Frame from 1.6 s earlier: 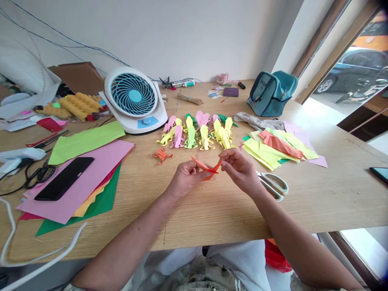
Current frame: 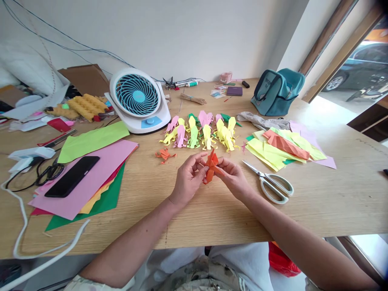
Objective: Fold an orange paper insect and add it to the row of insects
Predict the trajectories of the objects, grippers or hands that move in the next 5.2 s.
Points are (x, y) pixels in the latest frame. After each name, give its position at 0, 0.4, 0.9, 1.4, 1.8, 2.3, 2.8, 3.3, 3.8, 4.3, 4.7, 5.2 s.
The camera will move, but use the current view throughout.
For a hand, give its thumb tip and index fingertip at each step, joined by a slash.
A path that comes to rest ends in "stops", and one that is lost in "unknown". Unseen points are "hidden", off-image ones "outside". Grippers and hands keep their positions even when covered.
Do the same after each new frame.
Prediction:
left hand: (210, 167)/(208, 160) (214, 169)/(209, 167) (215, 170)/(207, 169) (211, 168)/(204, 170) (208, 167)/(205, 163) (208, 169)/(209, 169) (205, 168)/(210, 170) (210, 168)/(206, 168) (208, 166)/(206, 169) (208, 166)/(206, 172) (209, 168)/(209, 170) (210, 167)/(207, 173)

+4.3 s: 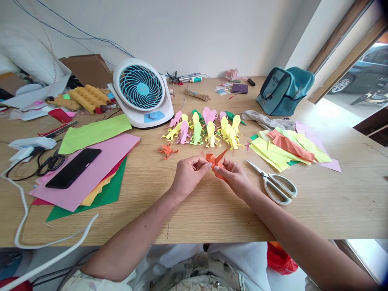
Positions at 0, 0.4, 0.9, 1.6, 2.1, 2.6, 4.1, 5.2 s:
right hand: (214, 168)/(217, 170) (216, 164)/(216, 170) (217, 162)/(218, 167) (213, 165)/(210, 169) (216, 164)/(213, 165) (213, 164)/(215, 167) (212, 166)/(209, 171) (215, 167)/(215, 170)

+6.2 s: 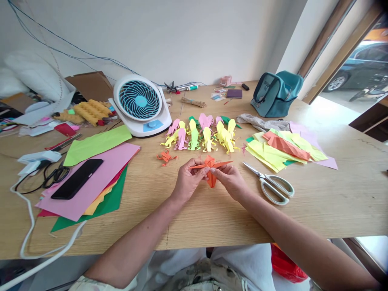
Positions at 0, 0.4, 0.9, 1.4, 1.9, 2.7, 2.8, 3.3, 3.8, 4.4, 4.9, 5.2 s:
orange folded paper insect: (211, 171) (211, 177) (211, 176) (213, 175) (211, 173) (212, 172) (213, 172) (212, 170) (213, 168) (215, 170) (216, 186) (206, 172)
left hand: (212, 168)/(207, 167) (207, 167)/(208, 165) (206, 165)/(206, 167) (209, 168)/(209, 171) (210, 171)/(203, 166) (209, 170)/(201, 175) (208, 170)/(202, 175) (208, 169)/(203, 173) (210, 169)/(205, 171) (205, 165)/(210, 168) (216, 190)/(218, 186) (209, 172)/(203, 171)
right hand: (211, 169)/(208, 173) (210, 172)/(209, 174) (209, 172)/(210, 176) (211, 170)/(211, 175) (208, 172)/(209, 175) (210, 173)/(210, 176) (210, 171)/(210, 175) (211, 170)/(210, 174) (213, 167)/(213, 174) (215, 170)/(215, 178) (216, 189)/(211, 192) (217, 166)/(209, 170)

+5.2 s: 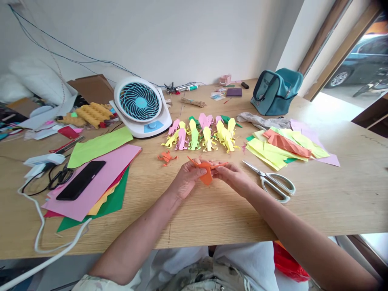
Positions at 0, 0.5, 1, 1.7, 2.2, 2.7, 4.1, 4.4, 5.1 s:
left hand: (208, 172)/(203, 171) (210, 168)/(202, 168) (212, 170)/(211, 168) (210, 169)/(208, 171) (209, 168)/(206, 170) (212, 171)/(208, 175) stops
right hand: (217, 165)/(209, 169) (212, 167)/(211, 169) (210, 168)/(213, 172) (209, 170)/(213, 174) (216, 169)/(211, 168) (215, 175)/(210, 176) (210, 168)/(214, 170) stops

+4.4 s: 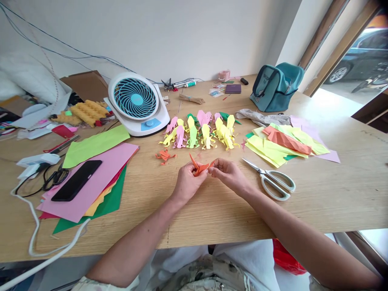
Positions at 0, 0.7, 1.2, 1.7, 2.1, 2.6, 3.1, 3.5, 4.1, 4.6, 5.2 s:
right hand: (206, 169)/(211, 171) (208, 167)/(211, 172) (214, 161)/(214, 163) (216, 167)/(209, 167) (215, 167)/(210, 168) (212, 168)/(209, 169) (214, 168)/(211, 172) (209, 168)/(210, 170) (208, 169)/(211, 173) (212, 170)/(208, 172) (209, 168)/(211, 171)

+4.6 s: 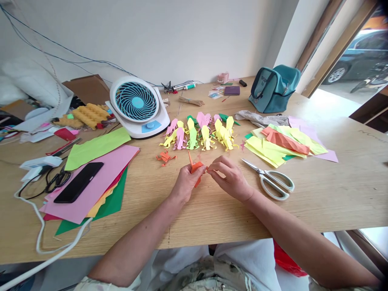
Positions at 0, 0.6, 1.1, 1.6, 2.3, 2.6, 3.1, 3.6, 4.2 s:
orange folded paper insect: (197, 169) (196, 168) (198, 170) (198, 168) (198, 167) (199, 168) (206, 171) (206, 170) (210, 172)
left hand: (208, 166)/(205, 170) (207, 166)/(204, 171) (208, 168)/(207, 171) (209, 168)/(205, 171) (208, 168)/(206, 169) (207, 168)/(203, 161) (210, 167)/(208, 166) stops
right hand: (211, 171)/(208, 172) (209, 168)/(211, 171) (209, 170)/(214, 162) (211, 167)/(213, 161) (213, 163)/(209, 158) (212, 162)/(211, 157) (211, 163)/(213, 167) (207, 168)/(210, 167) (207, 167)/(208, 169)

